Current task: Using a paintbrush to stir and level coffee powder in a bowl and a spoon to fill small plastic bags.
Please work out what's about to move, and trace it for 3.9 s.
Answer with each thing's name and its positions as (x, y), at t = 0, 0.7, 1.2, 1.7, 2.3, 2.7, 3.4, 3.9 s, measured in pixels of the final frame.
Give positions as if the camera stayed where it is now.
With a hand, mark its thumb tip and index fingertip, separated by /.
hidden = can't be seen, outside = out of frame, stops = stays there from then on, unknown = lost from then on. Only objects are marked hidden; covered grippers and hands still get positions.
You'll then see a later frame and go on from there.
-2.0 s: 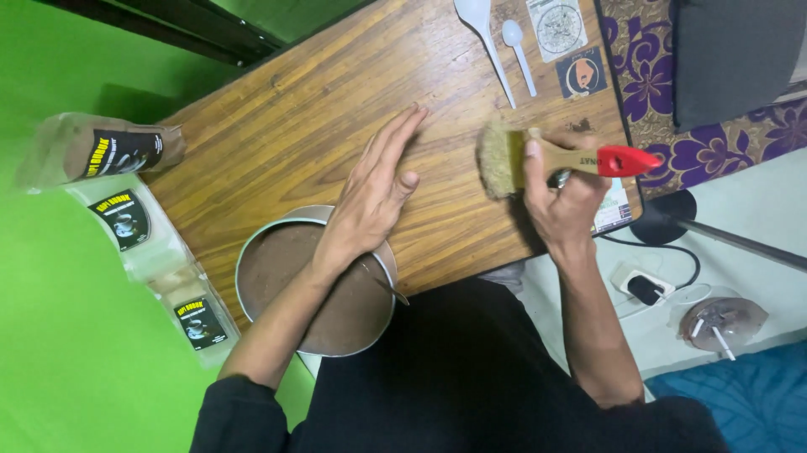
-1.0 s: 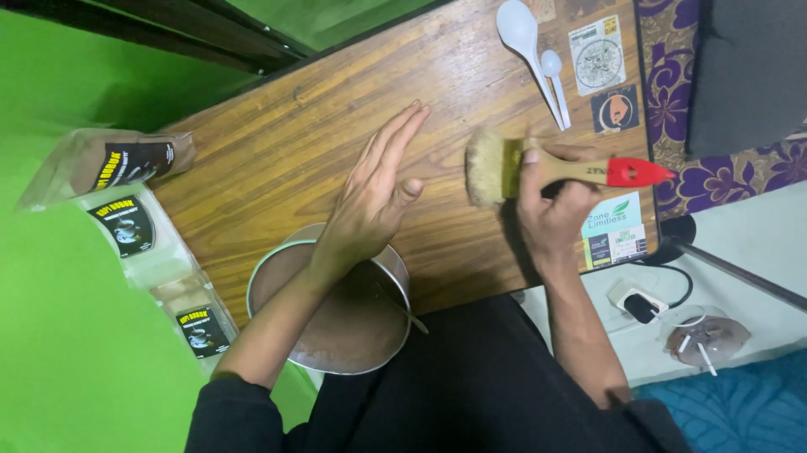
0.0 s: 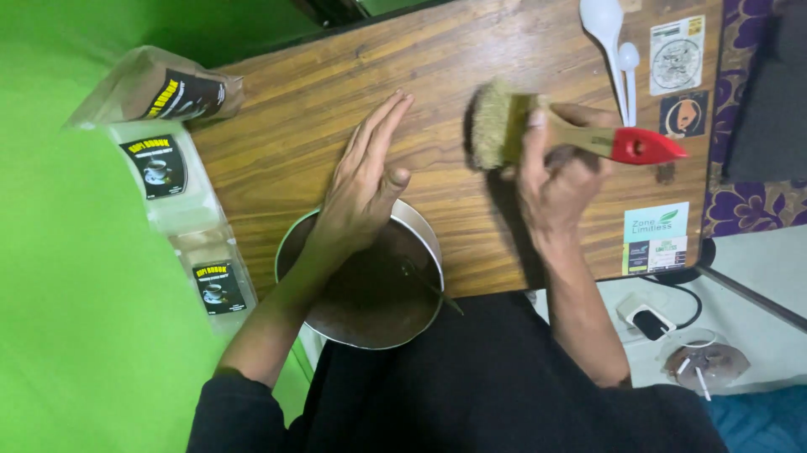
wooden paintbrush with red tip: (565, 133) (464, 145) (421, 135) (449, 85) (473, 85) (532, 124) (625, 181) (692, 193)
left hand: (406, 177)/(409, 103) (355, 182)/(362, 107) (307, 182)/(313, 115) (384, 175)/(373, 91) (433, 184)/(422, 92) (454, 194)/(452, 104) (519, 216)/(527, 138) (571, 211)/(578, 142)
right hand: (538, 111)/(554, 108) (437, 128)/(448, 117) (397, 117)/(407, 120) (427, 64)/(437, 58) (450, 69)/(463, 60) (511, 102)/(525, 99) (615, 161)/(626, 160) (673, 170)/(679, 172)

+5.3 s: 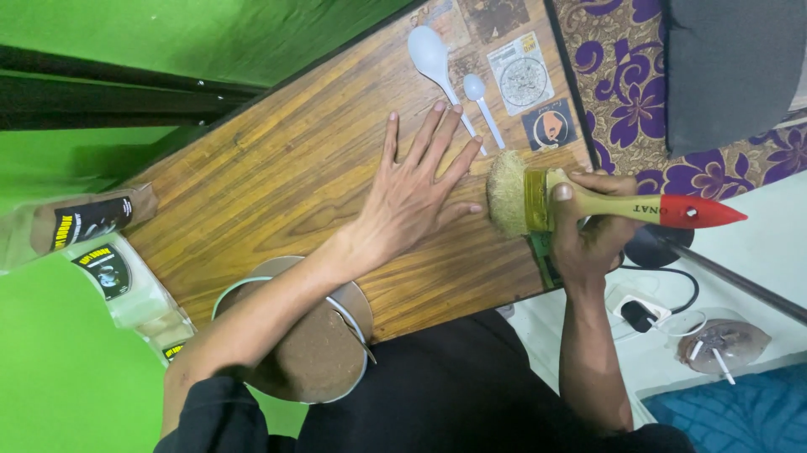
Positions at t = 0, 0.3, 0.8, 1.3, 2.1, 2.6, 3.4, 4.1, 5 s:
wooden paintbrush with red tip: (599, 204) (542, 212) (528, 211) (540, 243) (554, 234) (538, 282) (532, 296) (482, 313) (466, 334)
left hand: (478, 206)/(479, 139) (469, 210)/(473, 141) (445, 231)/(436, 157) (409, 284)/(397, 211) (402, 313)/(392, 237) (434, 319)/(426, 239) (439, 318)/(432, 241) (398, 340)/(395, 256) (389, 349)/(387, 265)
right hand: (568, 182)/(575, 178) (510, 196)/(523, 187) (496, 200)/(511, 193) (505, 239)/(531, 232) (523, 216)/(545, 218) (504, 287)/(533, 275) (501, 303)/(521, 289) (449, 305)/(476, 305) (435, 321)/(457, 326)

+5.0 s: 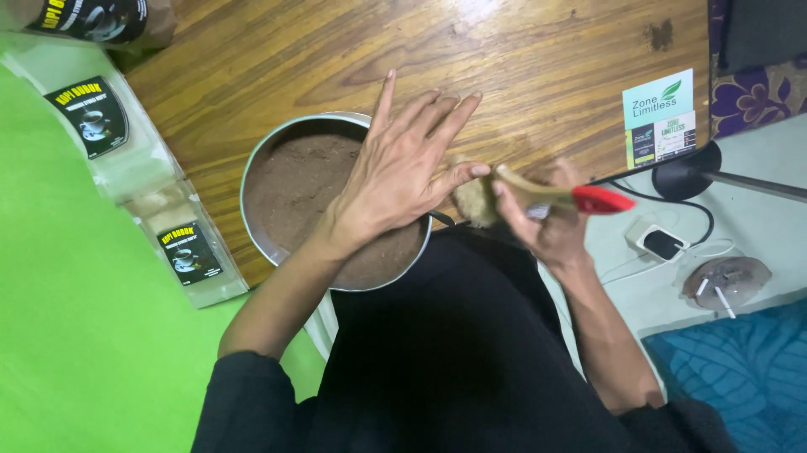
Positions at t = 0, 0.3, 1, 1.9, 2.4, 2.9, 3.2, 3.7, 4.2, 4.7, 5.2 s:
wooden paintbrush with red tip: (536, 196) (518, 208) (621, 127) (452, 47) (518, 76) (558, 103) (676, 63) (692, 49) (688, 73) (759, 55) (717, 35)
left hand: (477, 172)/(472, 92) (476, 159)/(466, 84) (470, 134)/(459, 65) (383, 91)/(360, 75) (407, 97)/(386, 74) (508, 90)/(473, 67) (545, 85)/(498, 66) (606, 58)/(556, 60) (637, 45)/(574, 43) (630, 49)/(572, 50) (611, 52)/outside
right hand: (499, 186)/(527, 187) (484, 207)/(507, 205) (583, 109)/(616, 116) (418, 41)/(453, 21) (488, 62)/(524, 50) (523, 92)/(560, 81) (627, 55)/(670, 38) (635, 45)/(680, 29) (638, 69)/(671, 56) (691, 60)/(752, 35) (674, 42)/(681, 35)

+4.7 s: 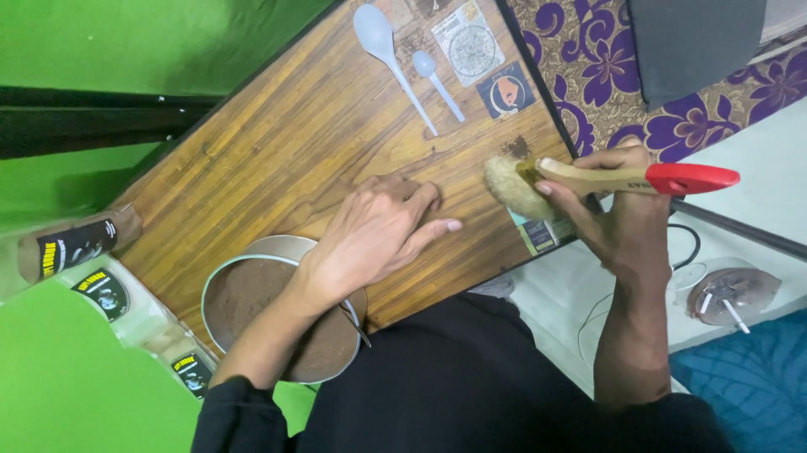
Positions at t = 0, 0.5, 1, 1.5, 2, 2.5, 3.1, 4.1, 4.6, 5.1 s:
wooden paintbrush with red tip: (595, 180) (542, 182) (350, 239) (210, 359) (200, 360) (274, 354) (254, 339) (222, 323) (199, 278) (183, 312)
left hand: (455, 222)/(417, 217) (431, 237)/(411, 180) (281, 301)/(276, 275) (219, 377)/(187, 385) outside/(174, 392) (163, 446)/(196, 373) (157, 441)/(196, 368) (138, 431)/(173, 356) (128, 433)/(163, 357) (116, 438)/(158, 359)
right hand: (542, 185)/(585, 163) (508, 190)/(516, 179) (354, 234)/(358, 234) (219, 371)/(196, 339) (213, 370)/(193, 356) (273, 368)/(295, 343) (253, 347)/(268, 325) (226, 334)/(223, 316) (209, 283)/(198, 278) (200, 316)/(169, 310)

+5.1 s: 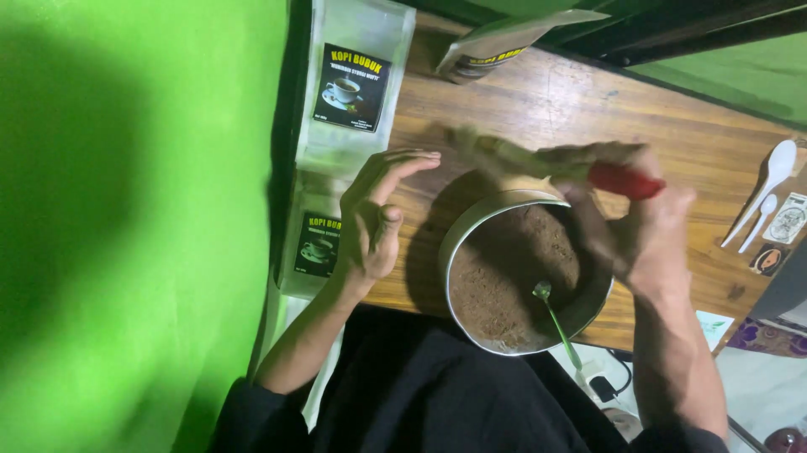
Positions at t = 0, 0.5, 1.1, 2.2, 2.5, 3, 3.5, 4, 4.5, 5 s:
wooden paintbrush with red tip: (552, 164) (540, 189) (637, 139) (610, 201) (640, 203) (741, 201) (750, 345) (597, 303) (619, 304) (746, 269)
metal bowl of coffee powder: (527, 273) (527, 273) (527, 273) (527, 273) (527, 273) (527, 273) (527, 273) (514, 290) (531, 255) (655, 195)
left hand: (388, 213)/(436, 163) (416, 202)/(458, 164) (443, 215)/(482, 173) (522, 216)/(550, 184) (549, 196)/(562, 181) (565, 210)/(584, 193) (589, 267)/(611, 249) (461, 300)/(464, 224) (501, 297)/(517, 240) (627, 221)/(652, 150)
right hand: (556, 183)/(587, 160) (557, 207)/(581, 203) (618, 170)/(644, 158) (622, 214)/(631, 214) (639, 211)/(652, 214) (719, 214)/(743, 213) (760, 328)/(767, 325) (581, 307)/(581, 298) (602, 304)/(616, 271) (731, 269)/(753, 229)

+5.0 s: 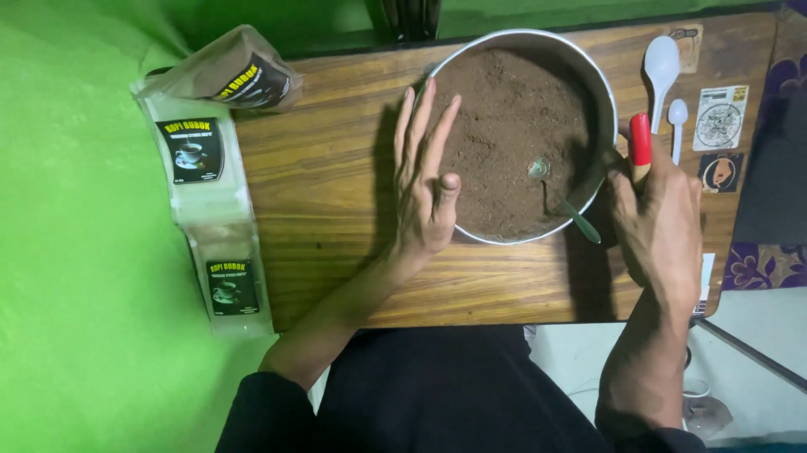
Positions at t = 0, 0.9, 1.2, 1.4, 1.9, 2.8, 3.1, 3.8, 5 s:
wooden paintbrush with red tip: (637, 170) (630, 347) (557, 351) (545, 348) (526, 323) (415, 337) (437, 307) (463, 326) (391, 269)
metal bowl of coffee powder: (517, 137) (502, 165) stops
left hand: (446, 180)/(454, 105) (380, 332)/(419, 283) (361, 342)/(407, 301) (348, 350)/(399, 308) (313, 353)/(363, 306) (254, 362)/(304, 309) (224, 369)/(274, 312) (218, 366)/(267, 310) (228, 355)/(266, 314)
right hand: (622, 176)/(623, 128) (601, 316)/(628, 301) (542, 325)/(551, 308) (525, 319)/(529, 304) (507, 301)/(510, 285) (392, 316)/(397, 303) (406, 290)/(409, 273) (433, 306)/(452, 286) (368, 288)/(373, 271)

